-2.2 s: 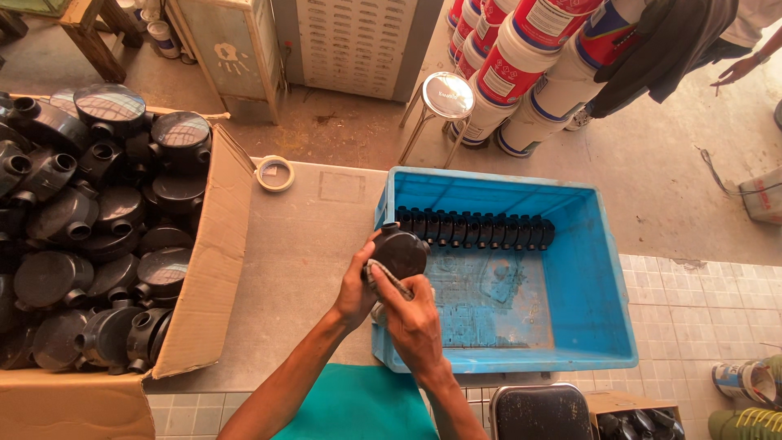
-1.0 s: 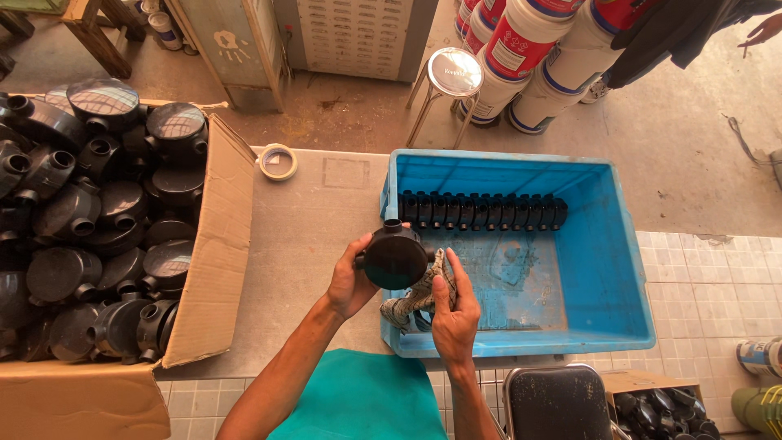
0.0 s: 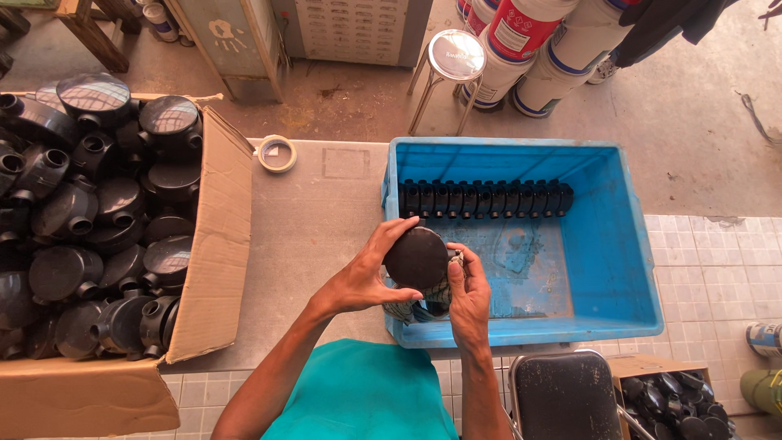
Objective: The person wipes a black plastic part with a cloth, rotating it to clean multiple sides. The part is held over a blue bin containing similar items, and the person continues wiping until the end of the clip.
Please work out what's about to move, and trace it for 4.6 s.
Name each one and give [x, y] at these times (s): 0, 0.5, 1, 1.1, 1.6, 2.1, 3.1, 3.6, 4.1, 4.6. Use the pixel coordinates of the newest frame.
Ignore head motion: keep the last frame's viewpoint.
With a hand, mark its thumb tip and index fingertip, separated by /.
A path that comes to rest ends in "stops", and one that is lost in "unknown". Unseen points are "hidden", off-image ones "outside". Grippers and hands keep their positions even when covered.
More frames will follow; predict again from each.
round black plastic junction box with hinged lid: [415, 258] [412, 247] [380, 236] [375, 233] [383, 241] [391, 248] [425, 268] [422, 272] [409, 287] [405, 293]
checkered cloth: [422, 303] [420, 297] [417, 281] [428, 297] [389, 302] [385, 321] stops
left hand: [422, 308]/[417, 224] [422, 295]/[408, 220] [395, 277]/[367, 209] [391, 272]/[362, 206] [396, 280]/[373, 217] [404, 291]/[383, 223] [433, 309]/[424, 239] [429, 269]/[429, 234] [406, 220]/[434, 208] [366, 192]/[436, 218]
right hand: [455, 269]/[451, 250] [441, 275]/[435, 256] [417, 283]/[407, 275] [381, 301]/[375, 294] [342, 335]/[330, 327] [431, 277]/[410, 253] [464, 276]/[404, 250] [469, 280]/[405, 259] [452, 287]/[387, 264] [444, 291]/[388, 270]

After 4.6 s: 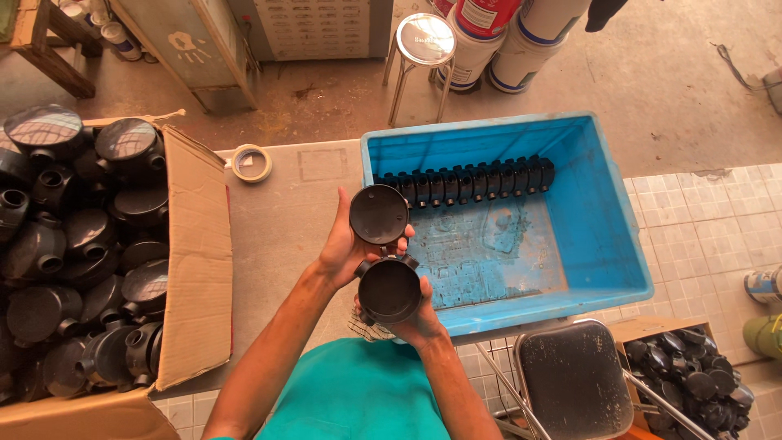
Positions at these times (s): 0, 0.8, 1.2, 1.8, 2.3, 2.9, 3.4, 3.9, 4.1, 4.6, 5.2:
round black plastic junction box with hinged lid: [390, 288] [384, 276] [375, 277] [403, 261] [393, 268] [351, 254] [352, 261] [337, 256] [343, 250] [369, 238] [363, 237]
checkered cloth: [369, 328] [369, 328] [369, 328] [369, 328] [369, 328] [369, 328] [393, 293] [376, 267] [367, 270] [356, 264] [378, 269]
left hand: [335, 193]/[411, 210] [340, 238]/[385, 232] [330, 231]/[374, 224] [388, 273]/[389, 238] [391, 321]/[389, 239] [368, 300]/[346, 227] [364, 304]/[343, 238] [356, 298]/[327, 234] [361, 291]/[332, 227] [377, 277]/[361, 212] [375, 274]/[362, 208]
right hand: [429, 282]/[372, 267] [420, 261]/[374, 272] [408, 269]/[390, 277] [400, 280]/[394, 288] [394, 279]/[399, 295] [403, 266]/[400, 256] [362, 323]/[356, 315] [372, 290]/[363, 284] [386, 251]/[381, 240] [378, 234]/[372, 223] [397, 252]/[374, 227]

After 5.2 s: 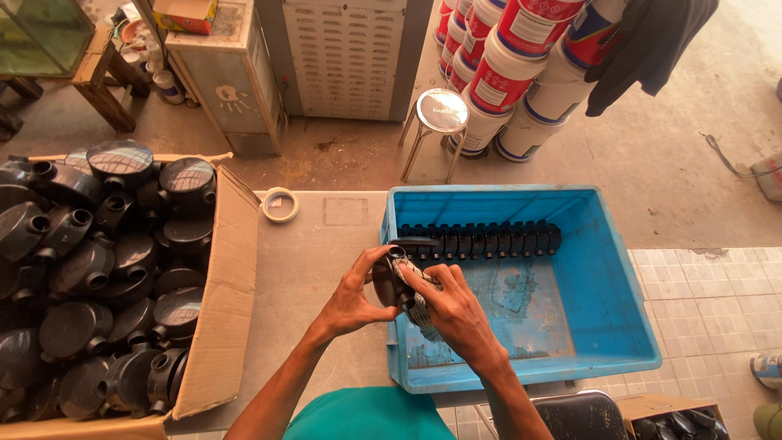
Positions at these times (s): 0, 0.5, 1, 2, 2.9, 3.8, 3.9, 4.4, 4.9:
checkered cloth: [422, 306] [436, 307] [427, 314] [426, 339] [413, 319] [426, 320] [421, 324] [409, 338] [398, 350]
left hand: [400, 316]/[393, 253] [397, 315]/[395, 253] [404, 322]/[403, 255] [404, 324]/[402, 253] [403, 316]/[397, 251] [406, 331]/[402, 258] [404, 330]/[402, 259] [401, 327]/[395, 255] [403, 306]/[383, 244]
right hand: [423, 297]/[405, 271] [437, 291]/[404, 273] [432, 290]/[402, 274] [422, 280]/[410, 258] [425, 296]/[404, 274] [440, 304]/[411, 291] [433, 305]/[401, 297] [425, 307]/[402, 295] [418, 309]/[415, 279]

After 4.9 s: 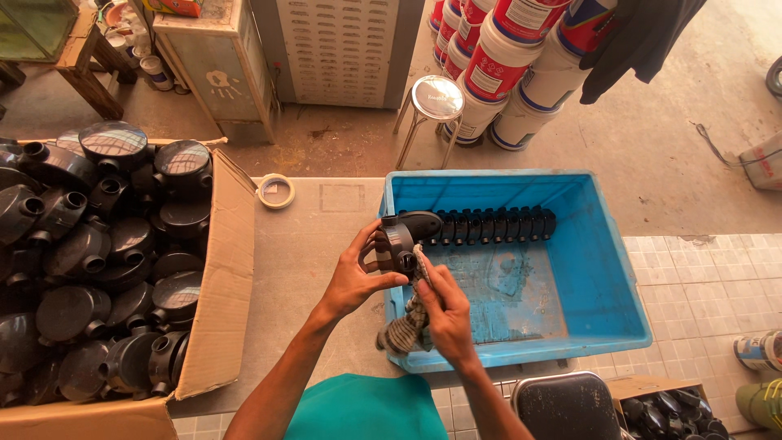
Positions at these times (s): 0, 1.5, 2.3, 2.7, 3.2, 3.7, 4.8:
round black plastic junction box with hinged lid: [396, 247] [401, 248] [405, 255] [400, 250] [400, 248] [398, 249] [406, 267]
checkered cloth: [406, 325] [413, 278] [415, 305] [411, 296] [412, 296] [411, 296] [428, 319]
left hand: [406, 287]/[385, 227] [417, 286]/[386, 230] [419, 298]/[401, 241] [414, 291]/[397, 242] [411, 289]/[398, 242] [407, 284]/[399, 241] [413, 314]/[395, 233]
right hand: [422, 289]/[418, 259] [410, 285]/[414, 262] [429, 276]/[427, 250] [415, 289]/[409, 268] [416, 294]/[405, 274] [417, 294]/[409, 274] [443, 281]/[437, 260]

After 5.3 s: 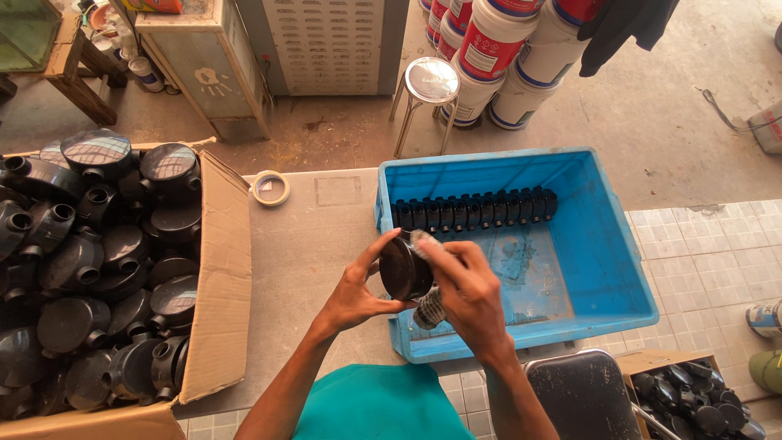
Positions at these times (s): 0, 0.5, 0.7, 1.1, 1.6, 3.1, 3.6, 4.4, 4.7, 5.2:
round black plastic junction box with hinged lid: [404, 266] [401, 270] [402, 269] [401, 270] [386, 266] [394, 251] [397, 252] stops
checkered cloth: [429, 307] [426, 315] [431, 314] [431, 311] [413, 313] [420, 305] [425, 305] [414, 301] [416, 294] [424, 285]
left hand: [417, 315]/[399, 233] [414, 317]/[400, 237] [416, 314]/[399, 237] [412, 315]/[398, 237] [400, 310]/[383, 237] [410, 294]/[378, 229] [411, 295]/[383, 230] [410, 302]/[387, 229] [416, 306]/[390, 230] [416, 299]/[387, 228]
right hand: [434, 267]/[423, 251] [422, 276]/[409, 254] [426, 269]/[413, 248] [427, 271]/[414, 249] [408, 280]/[400, 245] [418, 308]/[412, 280] [426, 297]/[419, 266] [421, 294]/[412, 267] [420, 290]/[410, 261] [422, 289]/[411, 259]

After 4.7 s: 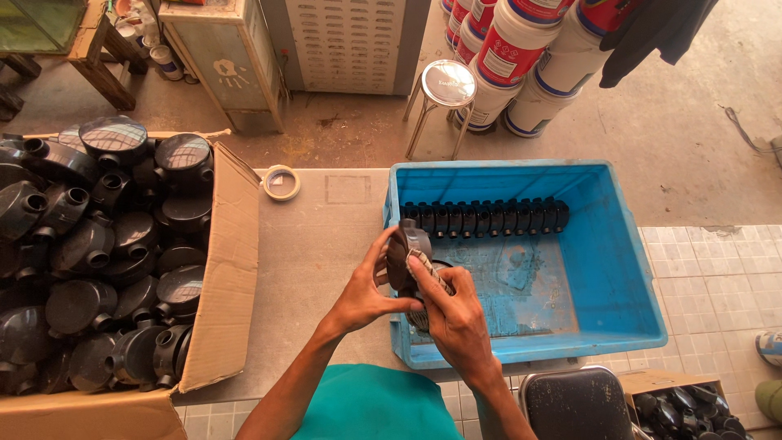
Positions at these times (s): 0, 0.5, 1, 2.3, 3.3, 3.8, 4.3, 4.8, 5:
round black plastic junction box with hinged lid: [407, 257] [408, 252] [407, 251] [410, 258] [409, 264] [400, 243] [405, 246] [395, 260] [397, 256]
checkered cloth: [420, 299] [429, 291] [428, 290] [432, 307] [435, 315] [428, 312] [407, 324] [422, 334] [434, 322]
left hand: [420, 312]/[398, 233] [420, 304]/[395, 231] [418, 300]/[396, 231] [414, 312]/[399, 240] [415, 321]/[403, 238] [402, 290]/[385, 230] [406, 287]/[392, 234] [378, 253]/[395, 237] [378, 247]/[384, 230]
right hand: [425, 296]/[416, 266] [427, 294]/[418, 263] [425, 299]/[410, 274] [443, 289]/[419, 269] [441, 289]/[431, 259] [437, 310]/[432, 281] [404, 297]/[415, 271] [414, 298]/[409, 272] [446, 287]/[450, 282]

